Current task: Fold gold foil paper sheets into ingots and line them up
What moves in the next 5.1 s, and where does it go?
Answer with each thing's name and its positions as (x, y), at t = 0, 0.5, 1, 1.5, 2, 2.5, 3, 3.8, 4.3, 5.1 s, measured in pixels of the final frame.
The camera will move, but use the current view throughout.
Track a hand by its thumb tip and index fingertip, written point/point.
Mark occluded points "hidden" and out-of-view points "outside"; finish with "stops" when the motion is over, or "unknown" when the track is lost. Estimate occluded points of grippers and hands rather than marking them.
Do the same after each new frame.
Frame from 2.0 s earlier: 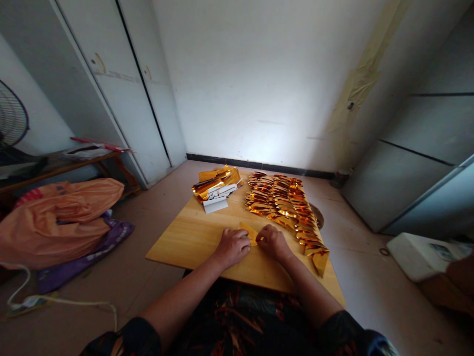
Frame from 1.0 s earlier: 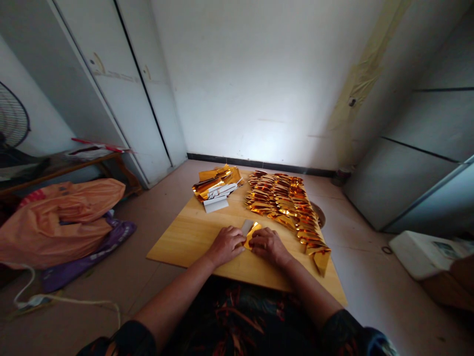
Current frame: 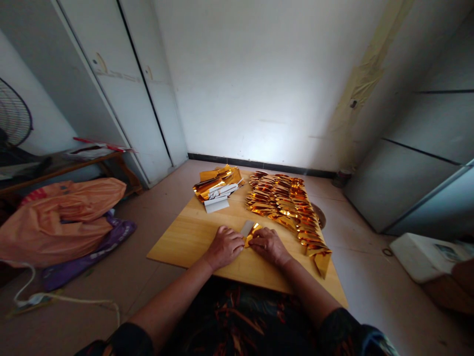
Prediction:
left hand: (243, 245)/(245, 247) (240, 248)/(243, 249) (239, 250)/(243, 249) (239, 251)/(248, 247) (240, 251)/(247, 248) (241, 250)/(246, 248) (240, 250)/(246, 248) (242, 240)/(242, 242) (243, 243)/(247, 244) (239, 236)/(241, 241)
right hand: (251, 245)/(248, 245) (251, 239)/(252, 242) (252, 238)/(252, 241) (252, 238)/(252, 240) (257, 238)/(253, 238) (255, 238)/(253, 238) (258, 238)/(252, 237) (250, 239)/(244, 240) (253, 235)/(249, 236) (253, 245)/(251, 246)

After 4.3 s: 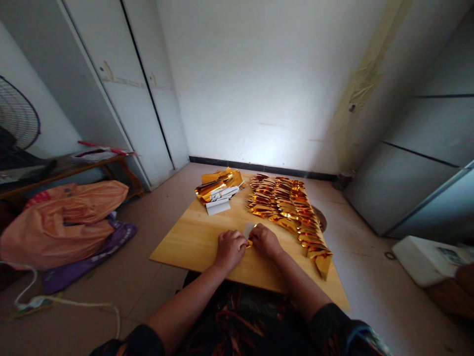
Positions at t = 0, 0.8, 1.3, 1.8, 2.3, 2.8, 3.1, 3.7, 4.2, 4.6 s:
right hand: (254, 237)/(250, 238) (254, 247)/(252, 248) (254, 243)/(253, 248) (253, 243)/(254, 244) (259, 238)/(256, 240) (258, 235)/(257, 237) (256, 234)/(257, 235) (254, 233)/(255, 235) (256, 236)/(256, 234) (261, 232)/(258, 232)

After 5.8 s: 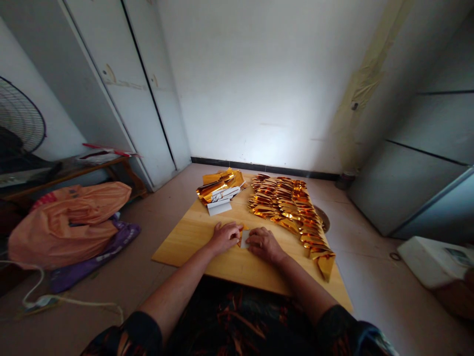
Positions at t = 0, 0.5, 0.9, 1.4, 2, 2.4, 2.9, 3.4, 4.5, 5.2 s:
gold foil paper sheet: (244, 237) (243, 237) (243, 237) (243, 235) (243, 236) (244, 236) (244, 235) (249, 233) (252, 234) (254, 233)
left hand: (236, 240)/(239, 241) (239, 244)/(238, 240) (239, 244)/(238, 241) (239, 244)/(238, 241) (240, 244)/(239, 241) (239, 245)/(239, 241) (241, 244)/(239, 241) (247, 242)/(245, 239) (248, 240)/(249, 236) (244, 233)/(251, 230)
right hand: (250, 249)/(246, 243) (247, 242)/(244, 247) (246, 242)/(243, 244) (245, 239)/(246, 241) (246, 239)/(246, 240) (252, 237)/(247, 236) (254, 236)/(248, 234) (252, 242)/(248, 244) (257, 240)/(257, 241) (263, 235)/(261, 237)

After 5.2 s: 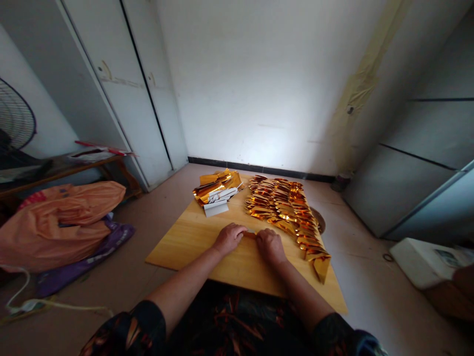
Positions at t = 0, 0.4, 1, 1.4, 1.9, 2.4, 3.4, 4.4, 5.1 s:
right hand: (259, 237)/(258, 239) (260, 235)/(259, 238) (261, 234)/(260, 239) (260, 234)/(260, 233) (259, 234)/(260, 236) (261, 234)/(259, 237) (256, 233)/(253, 233) (247, 239)/(254, 232) (263, 237)/(259, 235)

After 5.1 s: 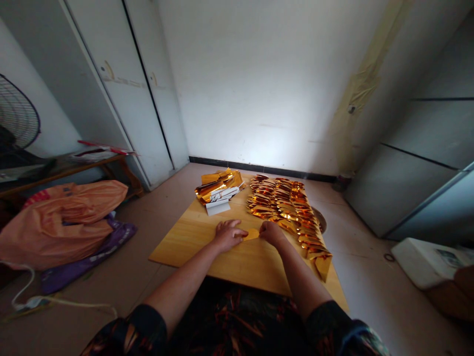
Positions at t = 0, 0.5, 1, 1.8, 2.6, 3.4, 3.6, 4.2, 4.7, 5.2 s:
left hand: (242, 239)/(247, 234) (242, 239)/(247, 234) (242, 238)/(245, 234) (243, 242)/(246, 233) (244, 235)/(248, 233) (244, 231)/(247, 228) (244, 232)/(248, 229) (241, 234)/(249, 228) (242, 232)/(249, 224) (245, 231)/(246, 219)
right hand: (264, 236)/(261, 234) (273, 232)/(268, 232) (247, 236)/(248, 236) (261, 236)/(256, 235) (257, 236)/(255, 237) (253, 234)/(252, 236) (253, 233)/(253, 236) stops

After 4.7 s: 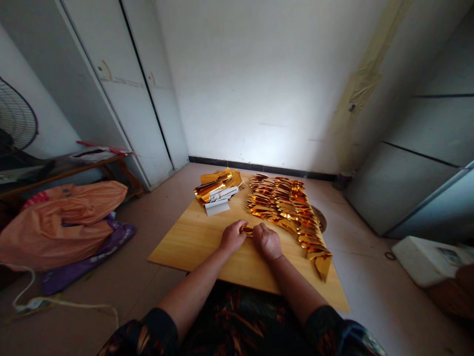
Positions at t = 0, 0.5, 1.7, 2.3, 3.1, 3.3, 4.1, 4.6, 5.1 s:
gold foil paper sheet: (248, 230) (248, 230) (249, 228) (249, 227) (249, 229) (249, 229) (298, 221) stops
left hand: (242, 232)/(249, 223) (245, 231)/(245, 219) (243, 232)/(245, 218) (244, 232)/(245, 217) (242, 232)/(245, 216) (243, 232)/(245, 216) (244, 234)/(244, 215) (243, 234)/(245, 218) (243, 234)/(246, 219)
right hand: (255, 230)/(256, 234) (255, 229)/(255, 234) (259, 232)/(257, 229) (258, 229)/(258, 232) (259, 228)/(259, 233) (260, 229)/(259, 233) (300, 224)/(299, 228) (304, 222)/(302, 226) (304, 223)/(303, 225)

